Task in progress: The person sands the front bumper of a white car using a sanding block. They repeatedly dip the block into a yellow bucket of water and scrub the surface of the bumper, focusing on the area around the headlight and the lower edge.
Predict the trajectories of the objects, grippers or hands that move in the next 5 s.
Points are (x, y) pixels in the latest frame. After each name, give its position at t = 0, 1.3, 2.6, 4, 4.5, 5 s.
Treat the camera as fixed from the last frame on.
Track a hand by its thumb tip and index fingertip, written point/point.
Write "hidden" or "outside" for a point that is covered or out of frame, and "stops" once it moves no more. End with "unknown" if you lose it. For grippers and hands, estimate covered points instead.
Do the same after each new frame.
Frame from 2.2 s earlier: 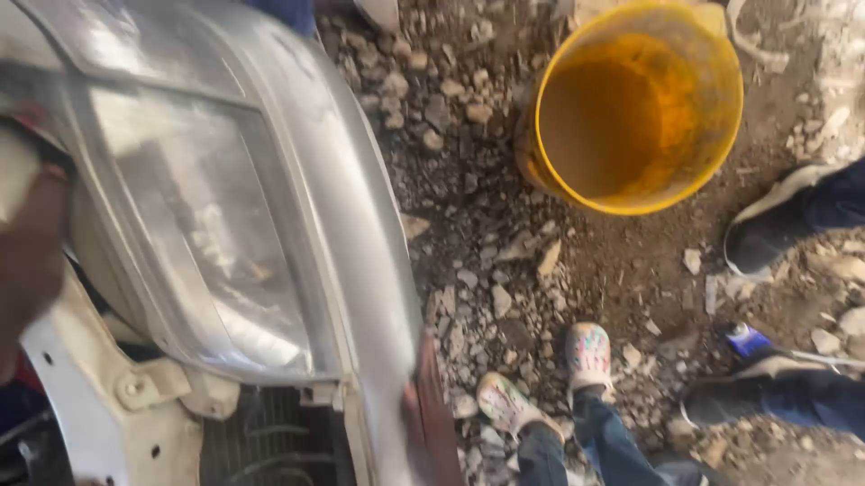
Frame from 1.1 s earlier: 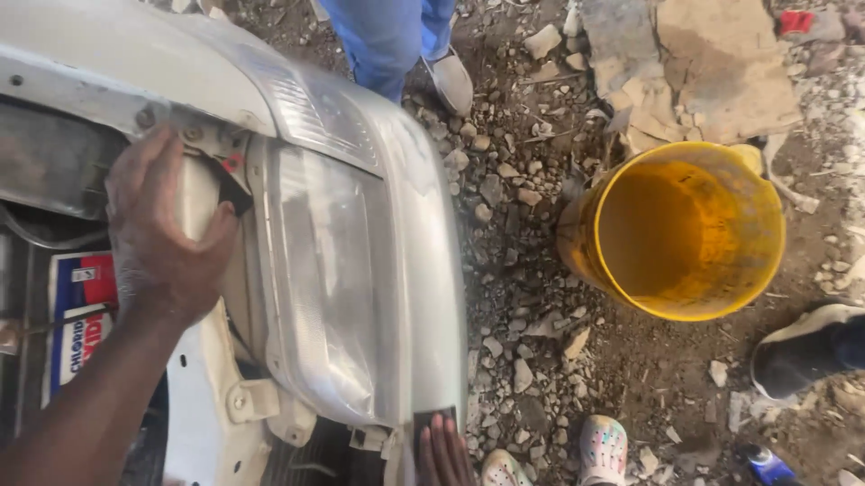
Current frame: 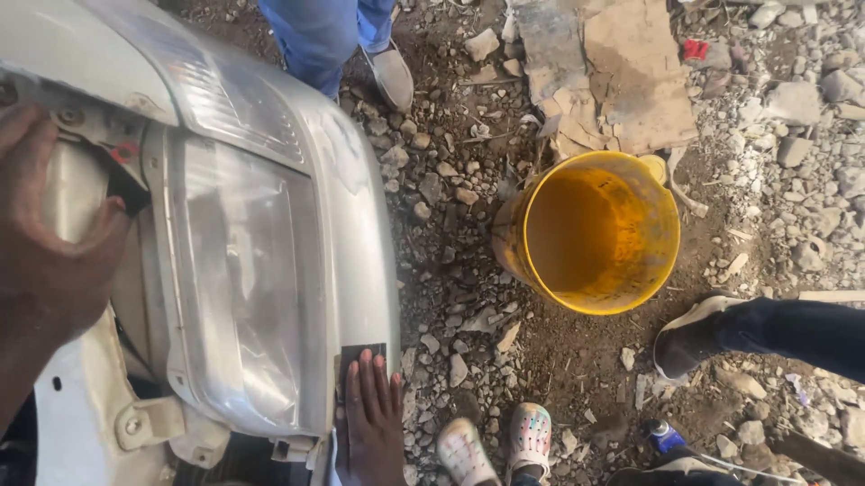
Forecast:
yellow plastic bucket: (592, 232) (592, 232) (606, 241) (592, 386) stops
black sandpaper sanding block: (362, 370) (347, 386) (392, 415) stops
left hand: (115, 199)/(41, 120) (122, 205)/(59, 126) (57, 183)/(105, 189) (71, 205)/(69, 187) (139, 223)/(93, 139) (133, 204)/(80, 116)
right hand: (342, 409)/(355, 364) (344, 414)/(358, 368) (574, 302)/(573, 298) (592, 368)/(587, 363) (567, 358)/(549, 367) (555, 350)/(551, 356)

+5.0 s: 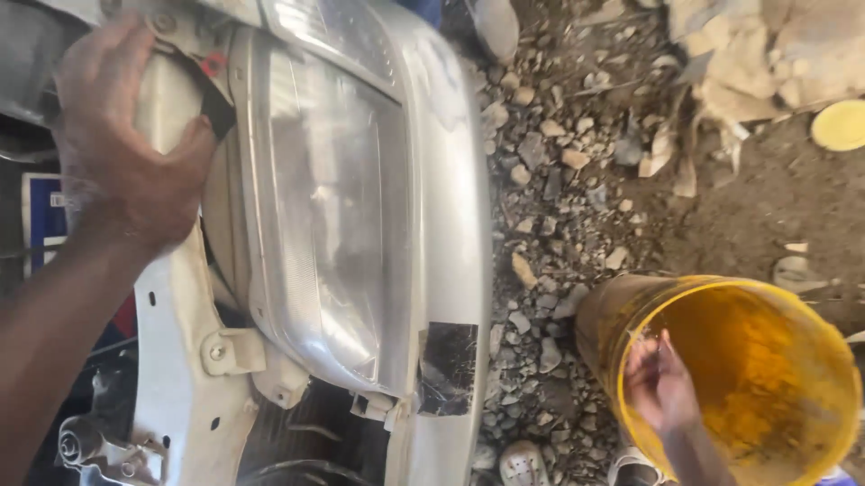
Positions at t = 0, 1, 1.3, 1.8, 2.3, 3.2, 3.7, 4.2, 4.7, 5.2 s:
black sandpaper sanding block: (447, 369) (421, 313) (423, 311) (427, 308) (432, 305) (429, 291) (417, 74) (432, 143) (438, 90) (402, 54)
left hand: (197, 121)/(143, 20) (197, 117)/(137, 27) (190, 110)/(127, 17) (189, 106)/(128, 10) (189, 116)/(134, 22) (189, 112)/(129, 8) (184, 113)/(127, 13) (186, 115)/(132, 15) (185, 119)/(129, 13) (185, 121)/(130, 22)
right hand: (658, 337)/(652, 343) (425, 331)/(443, 287) (421, 412)/(440, 374) (432, 375)/(445, 345) (443, 323)/(473, 275) (431, 322)/(455, 268) (425, 152)/(449, 98) (435, 195)/(456, 154) (442, 171)/(473, 126) (421, 110)/(448, 71)

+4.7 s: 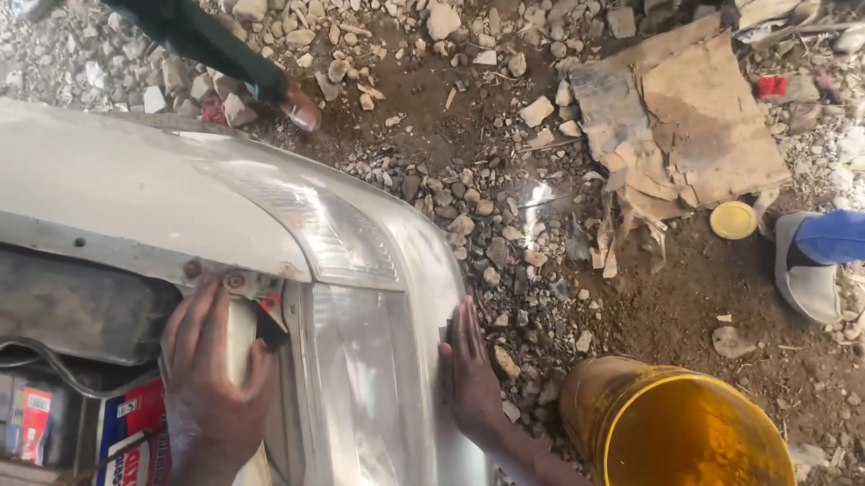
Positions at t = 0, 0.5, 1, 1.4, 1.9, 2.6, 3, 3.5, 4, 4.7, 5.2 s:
black sandpaper sanding block: (453, 337) (435, 314) (421, 258) (420, 248) (414, 243) (423, 278) (428, 259) (448, 251) (475, 386) (472, 385) (435, 311)
right hand: (446, 342)/(464, 299) (425, 299)/(441, 260) (410, 253)/(424, 217) (407, 242)/(411, 209) (406, 228)/(413, 203) (414, 269)/(423, 229) (429, 254)/(436, 225) (446, 267)/(454, 230) (471, 400)/(485, 361) (464, 399)/(476, 361) (441, 321)/(435, 279)

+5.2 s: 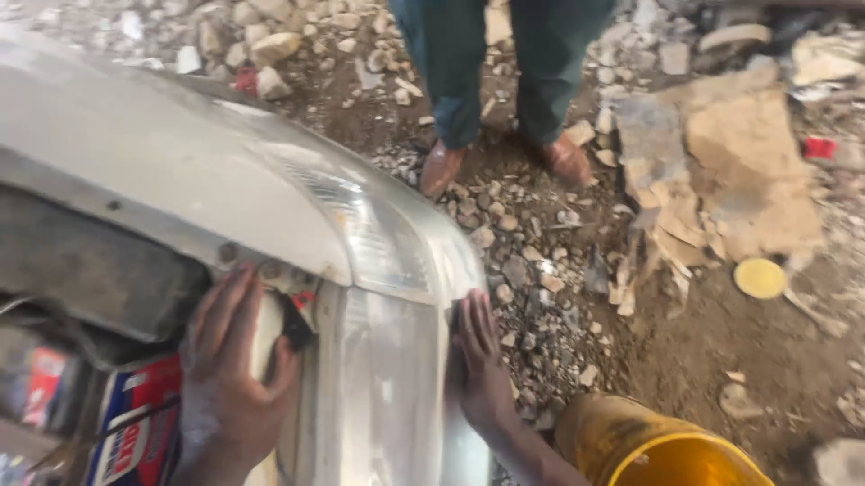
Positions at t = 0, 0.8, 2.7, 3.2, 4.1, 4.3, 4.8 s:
black sandpaper sanding block: (459, 327) (451, 280) (481, 359) (483, 407) outside (482, 376) (471, 330)
right hand: (463, 337)/(464, 293) (448, 288)/(446, 250) (490, 381)/(482, 336) (468, 438)/(489, 396) outside/(467, 477) (464, 406)/(482, 359) (462, 357)/(478, 313)

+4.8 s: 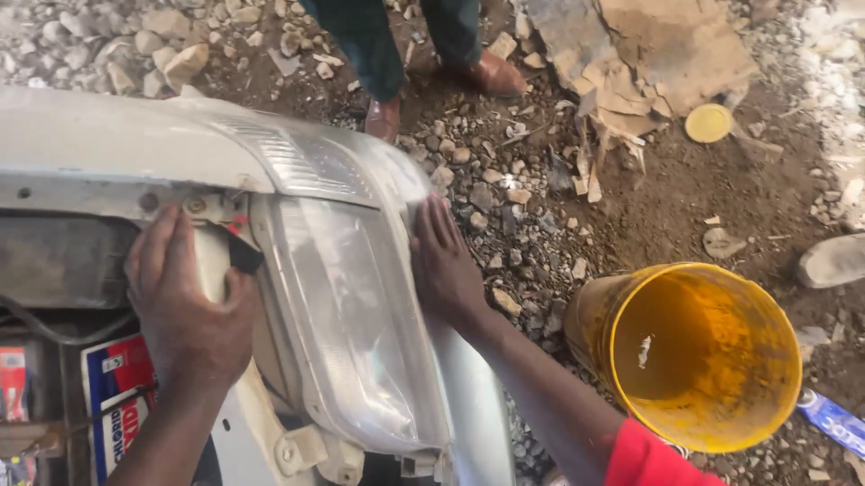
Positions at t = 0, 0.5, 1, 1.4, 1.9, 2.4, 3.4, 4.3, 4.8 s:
black sandpaper sanding block: (422, 227) (400, 168) (366, 149) (365, 147) (363, 151) (403, 208) (464, 362) outside outside
left hand: (226, 274)/(182, 211) (232, 273)/(182, 211) (229, 278)/(179, 215) (223, 272)/(179, 215) (226, 280)/(179, 219) (229, 278)/(186, 218) (233, 271)/(167, 220) (234, 408)/(140, 388) (237, 388)/(166, 379)
right hand: (417, 250)/(426, 213) (398, 186)/(409, 152) (376, 169)/(378, 137) (370, 162)/(365, 134) (368, 165)/(368, 138) (402, 224)/(398, 182) (458, 392)/(464, 347) unknown

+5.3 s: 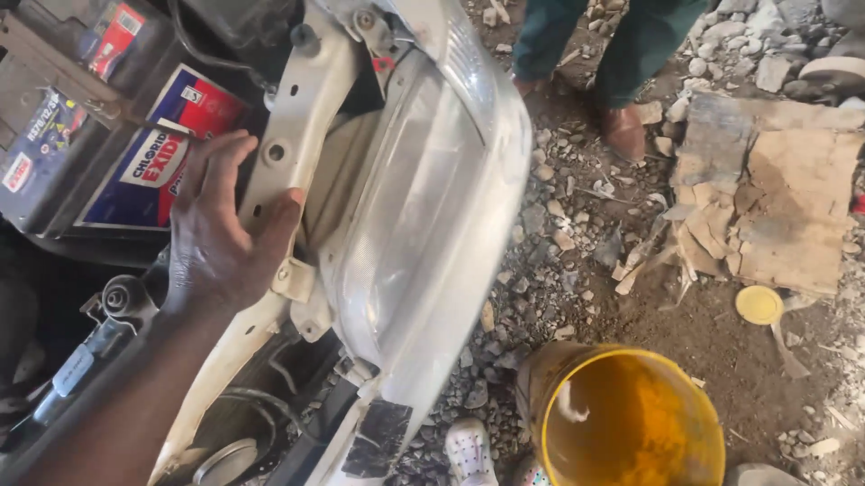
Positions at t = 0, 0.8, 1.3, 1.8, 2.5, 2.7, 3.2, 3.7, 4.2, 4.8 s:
yellow plastic bucket: (624, 423) (637, 391) (617, 365) (597, 339) hidden hidden hidden hidden hidden hidden
black sandpaper sanding block: (377, 439) (377, 439) (377, 439) (377, 439) (403, 442) (435, 390) (432, 386) (412, 430) (402, 438) (412, 399)
left hand: (293, 192)/(251, 142) (279, 189)/(240, 149) (293, 188)/(200, 134) unknown
right hand: (723, 448)/(730, 445) (730, 418)/(781, 409) unknown

